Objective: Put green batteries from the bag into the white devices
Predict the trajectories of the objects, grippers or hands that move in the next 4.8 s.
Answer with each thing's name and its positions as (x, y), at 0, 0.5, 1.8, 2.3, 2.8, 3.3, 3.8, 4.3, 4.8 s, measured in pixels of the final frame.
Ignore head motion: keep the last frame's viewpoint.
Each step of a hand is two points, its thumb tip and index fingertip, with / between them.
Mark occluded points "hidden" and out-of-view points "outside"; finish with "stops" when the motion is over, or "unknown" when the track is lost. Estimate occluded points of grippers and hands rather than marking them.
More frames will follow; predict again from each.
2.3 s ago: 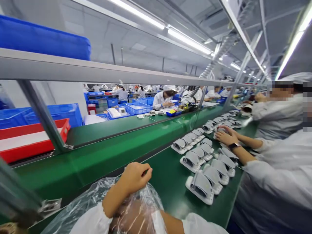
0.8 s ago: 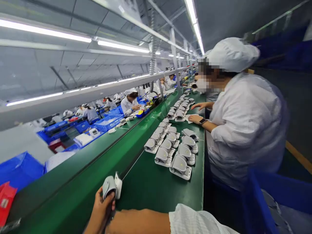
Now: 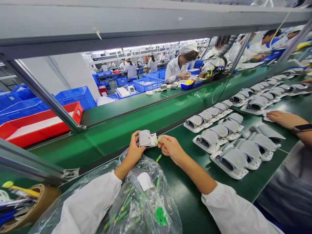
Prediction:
white device with gray cuff: (147, 138) (151, 140) (155, 142) (156, 141) (156, 142) (157, 142) (157, 142) (157, 142) (153, 140)
left hand: (147, 146)/(141, 132) (150, 148)/(145, 132) (156, 149)/(148, 132) (157, 149)/(148, 131) (156, 149)/(148, 132) (157, 149)/(149, 132) (158, 150)/(150, 132) (157, 149)/(149, 132) (154, 147)/(145, 130)
right hand: (158, 139)/(160, 143) (161, 136)/(160, 138) (160, 142)/(157, 142) (161, 146)/(159, 144) (160, 143)/(160, 141) (161, 141)/(159, 140) (163, 147)/(161, 148) (169, 142)/(163, 131) (169, 140)/(165, 138)

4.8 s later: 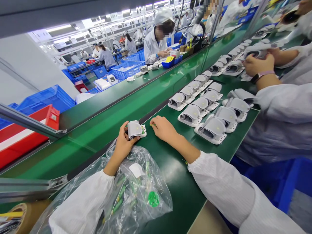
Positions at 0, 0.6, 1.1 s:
right hand: (154, 125)/(150, 124) (143, 135)/(144, 135) (141, 139)/(143, 134)

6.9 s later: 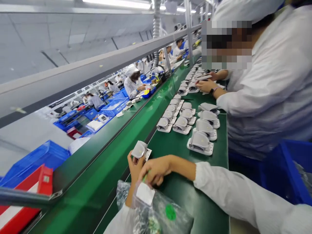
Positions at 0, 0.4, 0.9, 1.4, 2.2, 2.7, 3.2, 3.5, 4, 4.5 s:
white device with gray cuff: (140, 151) (134, 156) (138, 156) (139, 155) (135, 157) (135, 156) (136, 156) (138, 154) (142, 153) (141, 153)
handful of green batteries: hidden (146, 146) (150, 153) hidden hidden (159, 157) (154, 157) (152, 157) (150, 159) (149, 159)
left hand: (145, 155)/(134, 151) (141, 160)/(129, 156) (141, 167)/(132, 153) (143, 166)/(132, 152) (141, 160)/(136, 152) (141, 156)/(135, 150) (142, 157)/(137, 151) (144, 160)/(137, 154) (149, 163)/(138, 152) (147, 160)/(139, 152)

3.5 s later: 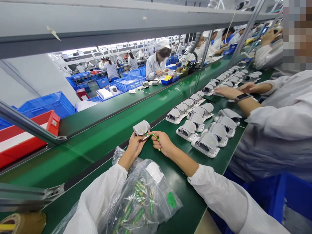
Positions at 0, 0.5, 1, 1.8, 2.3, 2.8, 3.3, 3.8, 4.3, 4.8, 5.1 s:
white device with gray cuff: (142, 129) (146, 130) (145, 129) (147, 129) (147, 130) (144, 129) (146, 130) (146, 129) (147, 129) (148, 129) (149, 129)
handful of green batteries: (154, 136) (151, 137) (151, 137) (153, 137) (159, 133) (158, 134) (157, 136) (156, 137) (155, 139) (156, 136) (158, 148)
right hand: (152, 134)/(151, 133) (150, 132)/(152, 135) (148, 138)/(148, 139) (146, 139)/(148, 137) (155, 131)/(154, 134) (152, 130)/(150, 135) (147, 134)/(151, 135) (148, 134)/(149, 136) (149, 138)/(147, 138) (147, 134)/(152, 136) (148, 133)/(153, 137)

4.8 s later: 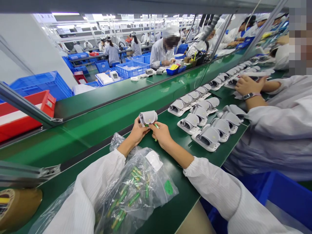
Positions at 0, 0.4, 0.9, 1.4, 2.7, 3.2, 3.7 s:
white device with gray cuff: (148, 119) (149, 118) (150, 118) (151, 120) (188, 123) stops
handful of green batteries: (156, 126) (156, 138) (159, 125) (159, 131) hidden hidden (256, 162)
right hand: (147, 123)/(152, 126) (148, 122)/(153, 127) (149, 123)/(155, 126) (159, 116)/(159, 127) (283, 205)/(292, 215) unknown

